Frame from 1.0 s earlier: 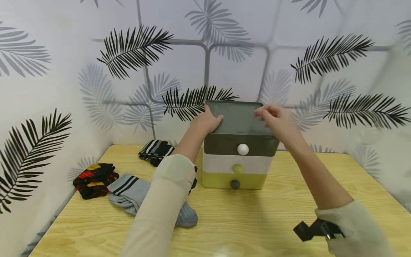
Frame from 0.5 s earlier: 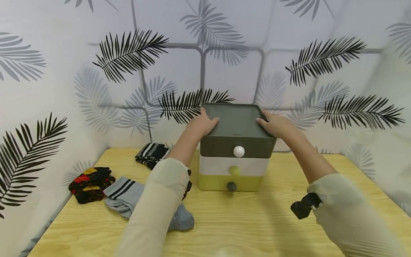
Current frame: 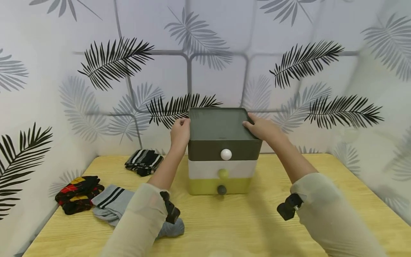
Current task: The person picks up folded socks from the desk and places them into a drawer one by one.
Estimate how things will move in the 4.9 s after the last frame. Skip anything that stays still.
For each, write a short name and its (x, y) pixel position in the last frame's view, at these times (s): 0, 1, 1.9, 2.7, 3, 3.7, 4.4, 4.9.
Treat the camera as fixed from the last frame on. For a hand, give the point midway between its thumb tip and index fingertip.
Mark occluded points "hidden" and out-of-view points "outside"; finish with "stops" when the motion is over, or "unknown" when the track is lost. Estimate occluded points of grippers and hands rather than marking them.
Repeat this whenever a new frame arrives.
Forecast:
white drawer with yellow-green knob: (222, 169) (222, 169) (223, 178) (225, 183) (225, 186) (227, 194) (227, 199) (228, 203)
left hand: (191, 119) (228, 169) (230, 176) (231, 185) (231, 189) (233, 198) (235, 208) (238, 214)

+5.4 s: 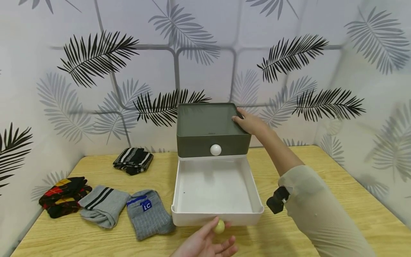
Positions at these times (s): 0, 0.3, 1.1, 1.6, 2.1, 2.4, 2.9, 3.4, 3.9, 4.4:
gray socks with blue LC label: (149, 213) (149, 213) (149, 213) (149, 213) (152, 205) (153, 204) (153, 206) (153, 203) (154, 198) (151, 184)
left hand: (225, 212) (226, 214) (166, 180) (153, 209) (158, 196) (158, 197) (159, 191) (159, 188) (159, 184) (153, 171)

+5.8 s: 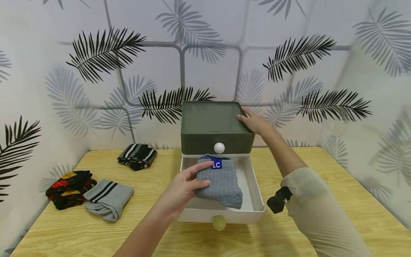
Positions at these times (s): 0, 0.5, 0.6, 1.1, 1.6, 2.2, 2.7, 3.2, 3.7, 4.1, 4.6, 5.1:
gray socks with blue LC label: (219, 182) (237, 187) (239, 187) (238, 191) (235, 190) stops
light gray socks with two black stripes: (109, 198) (109, 198) (109, 198) (109, 198) (109, 198) (109, 198) (109, 198) (109, 199) (125, 196) (129, 201) (119, 200) (127, 209)
left hand: (213, 168) (231, 173) (232, 175) (233, 183) (209, 168) (141, 159) (123, 179) (127, 191) (134, 188) (140, 195) (139, 189) (149, 196)

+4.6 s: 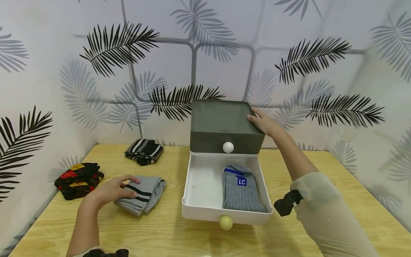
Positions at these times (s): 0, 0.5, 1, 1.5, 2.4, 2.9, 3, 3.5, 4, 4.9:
white drawer with yellow-green knob: (220, 198) (220, 198) (220, 198) (220, 198) (220, 198) (220, 198) (220, 198) (220, 198) (220, 198) (233, 214)
light gray socks with two black stripes: (142, 194) (150, 204) (153, 201) (159, 181) (181, 168) (202, 179) (208, 181) (215, 187) (216, 190) (213, 184)
left hand: (147, 185) (156, 192) (159, 186) (161, 169) (179, 156) (196, 164) (202, 166) (213, 178) (212, 182) (242, 226)

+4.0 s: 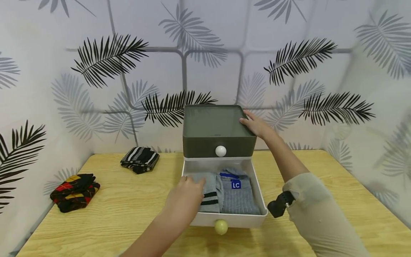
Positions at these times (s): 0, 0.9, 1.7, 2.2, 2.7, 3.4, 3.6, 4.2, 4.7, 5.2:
white drawer with yellow-green knob: (220, 216) (221, 216) (223, 203) (223, 187) (221, 178) (217, 166) stops
yellow-green drawer with dark knob: hidden hidden hidden hidden hidden (235, 182) (235, 182) (215, 182) (215, 182) (217, 190)
left hand: (205, 185) (236, 228) (233, 203) (233, 187) (232, 176) (228, 164) (227, 163) (225, 180) (224, 178) (226, 188)

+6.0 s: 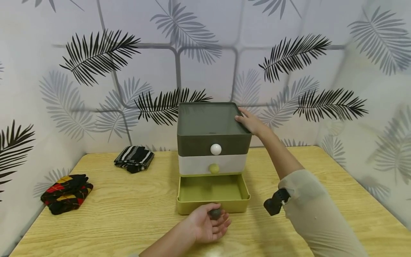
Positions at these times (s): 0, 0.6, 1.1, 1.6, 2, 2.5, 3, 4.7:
yellow-green drawer with dark knob: (213, 196) (214, 202) (214, 204) (216, 209) stops
black, red and yellow argyle socks: (67, 193) (67, 193) (67, 193) (67, 193) (67, 193) (67, 193) (67, 193) (96, 194)
left hand: (222, 200) (225, 211) (225, 217) (227, 226) (227, 229) (222, 218) (140, 154) (102, 182)

